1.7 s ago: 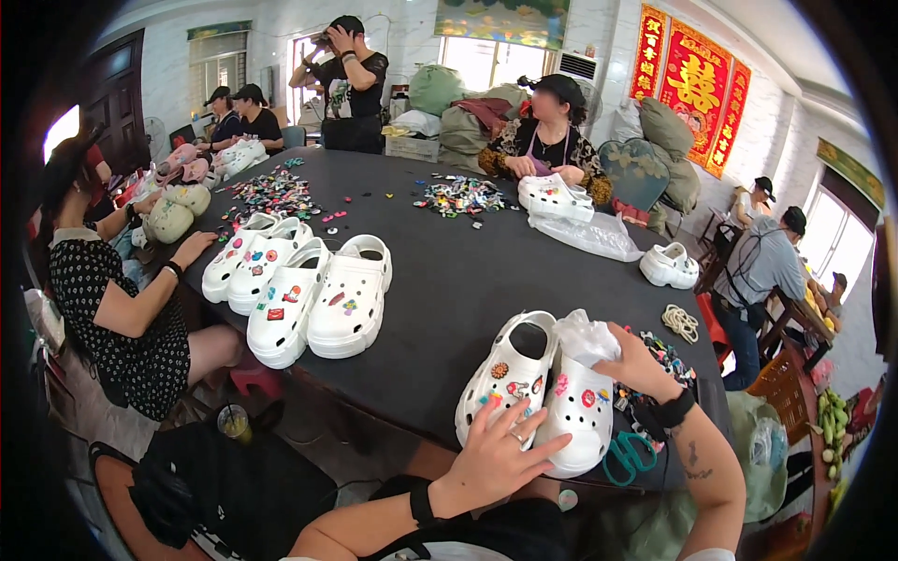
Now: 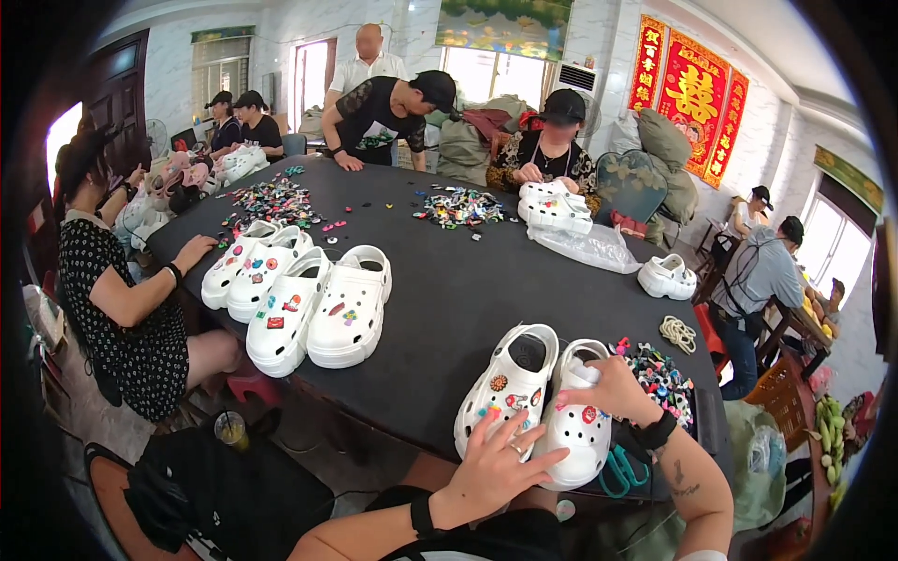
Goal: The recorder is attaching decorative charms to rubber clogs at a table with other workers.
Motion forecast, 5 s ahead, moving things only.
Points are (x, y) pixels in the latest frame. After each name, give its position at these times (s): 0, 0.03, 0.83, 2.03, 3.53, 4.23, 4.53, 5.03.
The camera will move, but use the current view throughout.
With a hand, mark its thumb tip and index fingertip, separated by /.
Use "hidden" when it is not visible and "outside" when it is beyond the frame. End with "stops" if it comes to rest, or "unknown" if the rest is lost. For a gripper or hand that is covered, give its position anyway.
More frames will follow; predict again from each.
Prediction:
white clog with round brown charm: (508, 388) (508, 388) (508, 388) (508, 388) (409, 368) (401, 343) (391, 342) (360, 329)
white clog with pink and red charms: (578, 415) (577, 415) (575, 413) (577, 412) (481, 369) (472, 348) (463, 348) (423, 332)
left hand: (548, 481)/(567, 451) (548, 482)/(566, 452) (550, 479)/(568, 451) (545, 485)/(569, 452) (460, 369)/(463, 336) (492, 433)/(511, 399) (471, 426)/(496, 399) (422, 409)/(448, 386)
right hand: (561, 401)/(582, 382) (561, 401)/(581, 387) (548, 423)/(579, 366) (556, 509)/(607, 440) (569, 463)/(587, 441) (583, 448)/(589, 438) stops

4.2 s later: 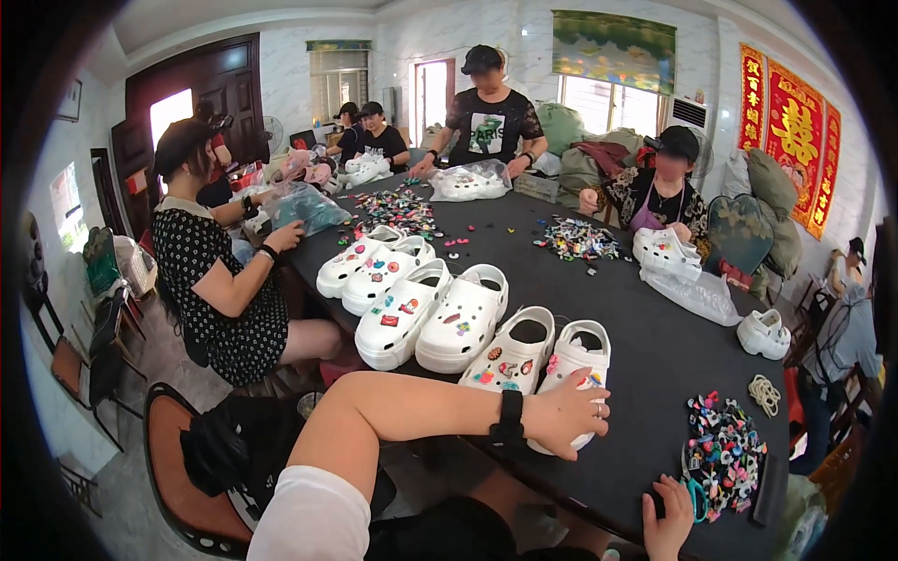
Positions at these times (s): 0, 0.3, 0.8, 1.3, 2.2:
white clog with round brown charm: (508, 360) (499, 358) (472, 340) (462, 332) (457, 335)
white clog with pink and red charms: (572, 377) (564, 375) (530, 355) (513, 347) (506, 351)
left hand: (571, 463)/(597, 434) (553, 453)/(583, 431) (512, 427)/(542, 410) (481, 416)/(512, 402) (520, 451)/(537, 412)

